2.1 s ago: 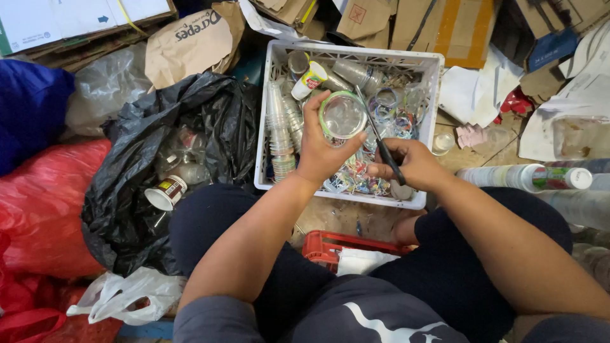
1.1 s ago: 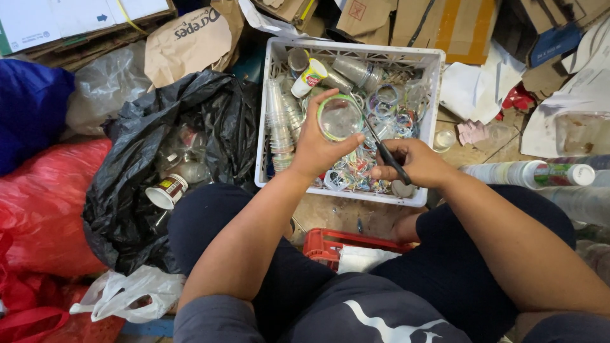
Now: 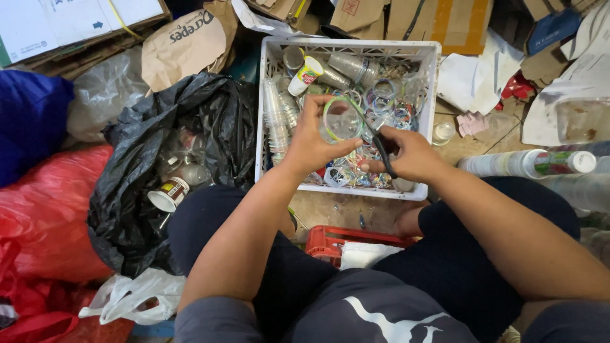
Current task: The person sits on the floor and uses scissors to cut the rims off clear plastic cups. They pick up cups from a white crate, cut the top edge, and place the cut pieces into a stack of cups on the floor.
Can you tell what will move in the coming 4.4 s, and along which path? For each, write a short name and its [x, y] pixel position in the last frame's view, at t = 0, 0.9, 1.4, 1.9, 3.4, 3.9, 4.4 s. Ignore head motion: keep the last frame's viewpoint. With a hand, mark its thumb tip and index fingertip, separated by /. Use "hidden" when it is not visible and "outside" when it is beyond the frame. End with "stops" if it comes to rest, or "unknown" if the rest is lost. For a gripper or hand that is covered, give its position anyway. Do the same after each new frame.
black-handled scissors: [376, 139] [400, 132] [400, 109] [386, 142] [421, 136] [424, 129] [434, 138]
clear plastic cup with green rim: [342, 120] [342, 119] [365, 141] [341, 122] [374, 109] [367, 105] [330, 96]
left hand: [360, 145]/[333, 105] [344, 146]/[340, 101] [364, 163]/[364, 106] [360, 152]/[338, 96] [381, 135]/[383, 83] [363, 131]/[375, 77] [333, 116]/[337, 79]
right hand: [366, 170]/[380, 154] [386, 153]/[393, 138] [380, 139]/[386, 137] [375, 170]/[380, 158] [414, 166]/[413, 165] [418, 166]/[416, 163] [434, 175]/[416, 167]

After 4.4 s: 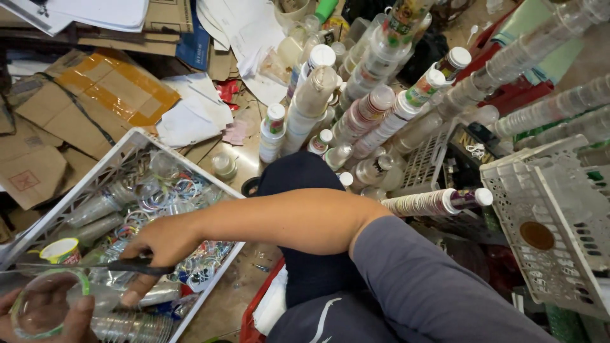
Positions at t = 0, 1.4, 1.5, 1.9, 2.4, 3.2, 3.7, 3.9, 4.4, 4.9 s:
black-handled scissors: [116, 266] [125, 276] [120, 277] [127, 275] [127, 279] [125, 277] [130, 275] [128, 279] [106, 261] [106, 238]
clear plastic cup with green rim: [50, 303] [54, 324] [52, 328] [50, 335] [57, 333] [51, 336] [52, 337] [53, 336] [57, 331] [96, 293]
left hand: [80, 304]/[34, 288] [106, 311]/[16, 316] [102, 312]/[12, 320] [99, 322]/[13, 327] [102, 321]/[21, 324] [95, 319]/[12, 327] [99, 331]/[12, 329] [96, 332]/[12, 335] [101, 335]/[32, 324] [103, 322]/[47, 296]
right hand: [136, 300]/[156, 275] [148, 305]/[152, 285] [149, 306]/[151, 288] [157, 302]/[155, 283] [153, 307]/[153, 289] [155, 303]/[155, 285] [159, 299]/[160, 282] [158, 304]/[157, 284] [128, 291]/[136, 275] [115, 268]/[128, 262]

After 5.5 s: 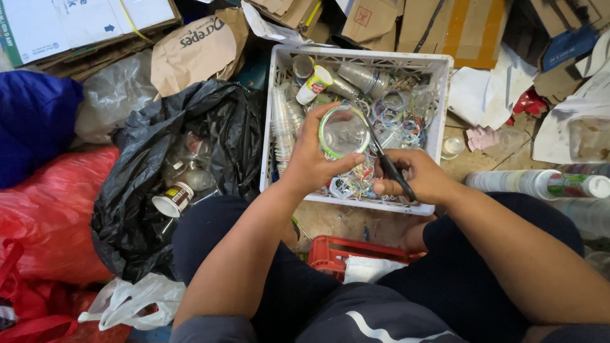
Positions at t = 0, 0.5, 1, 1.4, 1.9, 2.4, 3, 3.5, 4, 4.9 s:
black-handled scissors: [383, 158] [385, 154] [385, 154] [386, 154] [385, 152] [390, 147] [382, 148] [376, 163] [377, 158] [381, 147]
clear plastic cup with green rim: [344, 132] [347, 135] [343, 134] [342, 135] [345, 138] [343, 135] [349, 149] [345, 151] [319, 110] [339, 124]
left hand: [365, 163]/[339, 107] [371, 164]/[336, 112] [361, 165]/[340, 110] [354, 163]/[331, 114] [354, 166]/[332, 118] [355, 164]/[340, 112] [347, 155]/[366, 119] [318, 139]/[362, 134] [334, 131]/[313, 90] [360, 148]/[327, 93]
right hand: [375, 191]/[380, 178] [376, 185]/[382, 177] [380, 189]/[387, 178] [382, 190]/[388, 179] [382, 188]/[387, 176] [385, 184]/[390, 171] [376, 183]/[381, 170] [377, 207]/[371, 190] [383, 195]/[375, 176] [386, 182]/[377, 162]

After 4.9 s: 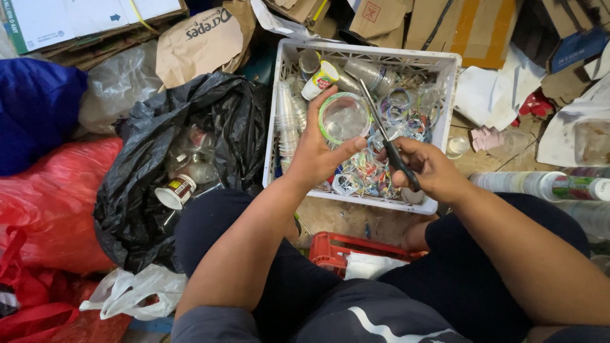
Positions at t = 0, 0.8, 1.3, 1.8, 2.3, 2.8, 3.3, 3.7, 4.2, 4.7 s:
black-handled scissors: [387, 144] [385, 144] [383, 143] [384, 143] [383, 145] [379, 147] [382, 147] [382, 145] [405, 118] [420, 104]
clear plastic cup with green rim: [345, 119] [344, 122] [346, 122] [345, 121] [342, 119] [343, 121] [346, 124] [343, 123] [365, 141] [371, 125]
left hand: [366, 144]/[334, 88] [364, 145]/[336, 89] [369, 148]/[336, 92] [368, 146]/[336, 91] [362, 142]/[326, 94] [366, 144]/[331, 95] [369, 154]/[325, 103] [369, 151]/[326, 103] [371, 160]/[372, 111] [371, 140]/[361, 100]
right hand: [391, 179]/[382, 158] [390, 180]/[382, 158] [387, 178]/[380, 159] [388, 176]/[381, 158] [386, 179]/[381, 160] [381, 183]/[374, 164] [384, 181]/[379, 164] [382, 182]/[380, 161] [394, 147]/[394, 140] [402, 123]/[400, 121]

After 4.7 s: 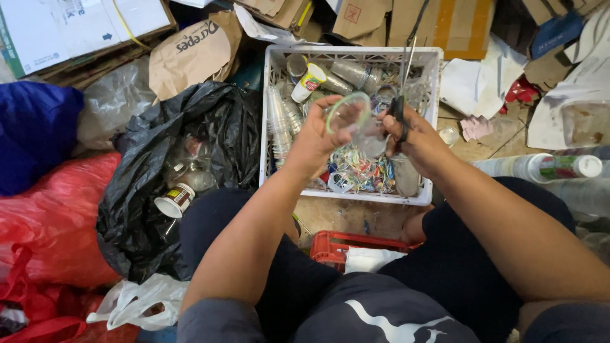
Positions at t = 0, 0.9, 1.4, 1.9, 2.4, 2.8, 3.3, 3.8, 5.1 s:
black-handled scissors: [400, 99] outside [518, 300] [502, 292] [501, 289] [498, 288] [533, 261] [504, 159] [332, 168]
clear plastic cup with green rim: [355, 122] outside hidden hidden hidden hidden hidden hidden hidden
left hand: [353, 135]/[344, 99] [400, 115]/[406, 93] [399, 117]/[400, 100] [389, 119]/[388, 105] [384, 119]/[383, 104] [367, 111]/[365, 96] [333, 96]/[334, 78] [321, 103]/[319, 90] [341, 171]/[325, 167]
right hand: [384, 118]/[383, 117] outside [517, 319]/[533, 306] [504, 309]/[513, 298] [501, 305]/[510, 301] [495, 303]/[504, 299] [525, 272]/[537, 253] [520, 176]/[467, 156] [336, 189]/[332, 185]

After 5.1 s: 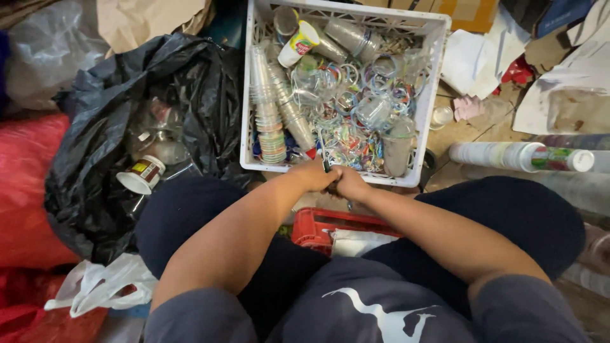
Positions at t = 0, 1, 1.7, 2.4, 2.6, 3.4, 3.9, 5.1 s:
black-handled scissors: [326, 162] [348, 59] [334, 54] [348, 46] [358, 50] [407, 144] [365, 135] [359, 120]
short stack of clear plastic cups: [329, 48] [329, 48] [315, 49] [317, 38] [325, 39] [369, 149] [352, 156] [368, 170]
left hand: [338, 171]/[319, 162] [334, 182]/[322, 178] [335, 186]/[328, 175] [338, 181]/[331, 172] [335, 174]/[326, 162] [353, 159]/[345, 131] [345, 168]/[332, 137] [348, 162]/[331, 133]
right hand: [330, 185]/[324, 180] [345, 72]/[352, 69] [331, 65]/[338, 51] [326, 63]/[341, 51] [338, 70]/[350, 58] [399, 167]/[401, 143] [361, 161]/[365, 141] [356, 142]/[357, 129]

